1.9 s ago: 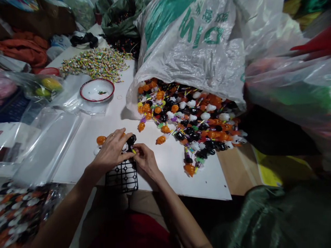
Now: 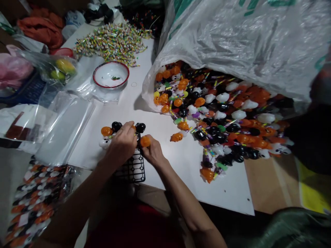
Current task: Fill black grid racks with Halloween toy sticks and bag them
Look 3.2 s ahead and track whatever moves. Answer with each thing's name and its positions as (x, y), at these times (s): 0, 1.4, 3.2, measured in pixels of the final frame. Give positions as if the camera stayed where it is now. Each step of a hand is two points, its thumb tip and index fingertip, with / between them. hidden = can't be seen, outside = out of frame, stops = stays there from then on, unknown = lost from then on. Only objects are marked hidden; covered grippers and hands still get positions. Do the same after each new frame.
orange pumpkin toy stick: (145, 141) (138, 127) (138, 127)
left hand: (134, 135)/(137, 132) (145, 163)/(148, 151) (124, 136)/(121, 138)
right hand: (140, 143)/(140, 142) (178, 114)/(170, 110) (146, 152)/(144, 146)

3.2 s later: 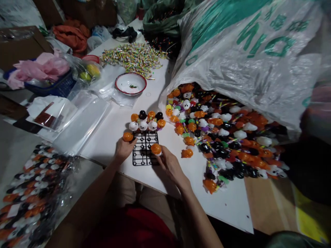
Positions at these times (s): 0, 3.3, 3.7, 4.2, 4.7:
left hand: (136, 138)/(133, 139) (139, 137)/(141, 132) (140, 136)/(141, 131) (141, 136)/(140, 134) (140, 134)/(139, 130)

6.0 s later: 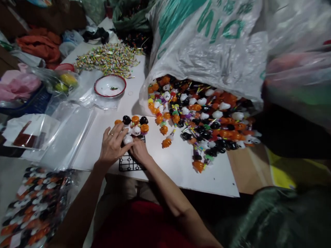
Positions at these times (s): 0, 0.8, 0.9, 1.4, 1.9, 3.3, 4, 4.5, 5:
black grid rack: (132, 152) (132, 152) (132, 152) (132, 152) (132, 152) (140, 152) stops
orange pumpkin toy stick: hidden (127, 148) (126, 147) (124, 146) (122, 148) hidden hidden hidden (120, 142)
white skull toy stick: (128, 140) (139, 145) (140, 144) (138, 143) (130, 141) stops
orange pumpkin toy stick: (167, 143) (167, 143) (167, 143) (167, 143) (160, 137) (160, 119) (141, 148) (139, 143) (137, 137)
white and purple toy stick: hidden hidden hidden hidden hidden hidden hidden (185, 117) (166, 136)
left hand: (131, 141)/(128, 129) (125, 150)/(120, 139) (132, 154)/(126, 145) (129, 148)/(128, 153) (125, 150)/(126, 151) (138, 141)/(139, 136) (137, 139)/(138, 133) (144, 140)/(147, 132) (131, 126)/(129, 117)
right hand: (129, 144)/(128, 141) (139, 148)/(139, 147) (138, 147)/(139, 148) (138, 147)/(137, 144) (174, 139)/(170, 138) (166, 122)/(161, 122) (142, 147)/(139, 145) (182, 120)/(178, 119) (170, 138)/(166, 129)

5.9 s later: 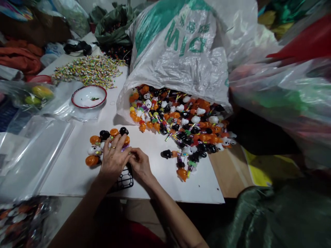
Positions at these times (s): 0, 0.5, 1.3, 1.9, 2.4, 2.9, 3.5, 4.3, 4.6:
black grid rack: (117, 167) (117, 167) (117, 167) (117, 167) (111, 162) (117, 161) stops
white and purple toy stick: (126, 149) (150, 114) hidden hidden hidden hidden hidden hidden hidden
orange pumpkin toy stick: hidden hidden (141, 150) (124, 151) (124, 148) (127, 143) stops
black toy stick: hidden hidden hidden hidden hidden (159, 119) (139, 149) (87, 172) (97, 165)
black toy stick: hidden hidden hidden hidden hidden hidden hidden (113, 178) (102, 166)
left hand: (130, 151)/(130, 147) (125, 149)/(126, 145) (121, 146)/(123, 141) (118, 146)/(124, 140) unknown
right hand: (129, 158)/(127, 154) (154, 116)/(151, 116) (131, 151)/(132, 153) (126, 152)/(124, 151) (123, 152)/(124, 152) (158, 118)/(159, 116) (150, 151)/(149, 150) (123, 165)/(127, 163) (115, 163)/(115, 161)

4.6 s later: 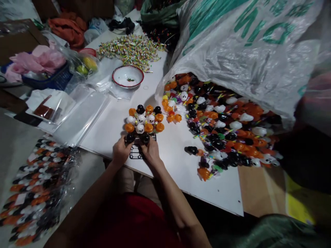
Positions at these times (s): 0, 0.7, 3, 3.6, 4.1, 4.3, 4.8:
black grid rack: (143, 139) (143, 139) (138, 133) (140, 126) stops
black toy stick: (129, 138) (129, 140) (122, 128) (128, 121) stops
black toy stick: (145, 138) (139, 120) stops
orange pumpkin toy stick: (178, 118) hidden (149, 125) (154, 117) stops
black toy stick: hidden hidden hidden (166, 135) (120, 134) (123, 134) (125, 132)
black toy stick: hidden hidden hidden hidden (187, 108) (149, 138) (133, 132)
left hand: (132, 141)/(130, 140) (133, 141)/(130, 142) (130, 129)/(126, 131) (178, 142)/(173, 143) (129, 133)/(126, 131) (130, 134)/(128, 132) (129, 135)/(127, 135)

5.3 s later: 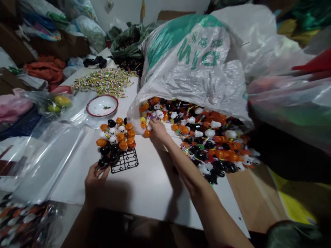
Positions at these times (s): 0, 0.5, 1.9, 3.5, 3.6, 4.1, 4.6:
white ghost toy stick: (152, 125) (141, 156) (126, 157) stops
orange pumpkin toy stick: hidden hidden (184, 131) (140, 152) (139, 154) (140, 148) (142, 152)
left hand: (107, 166)/(100, 161) (121, 153)/(121, 142) (164, 158)/(168, 153) (114, 171)/(110, 178) (113, 172)/(110, 178) (112, 173)/(113, 175) (113, 173)/(111, 175)
right hand: (153, 128)/(150, 125) (153, 154)/(148, 149) (180, 143)/(179, 139) (135, 158)/(135, 158) (135, 159)/(135, 160) (134, 155)/(134, 155) (135, 158)/(135, 159)

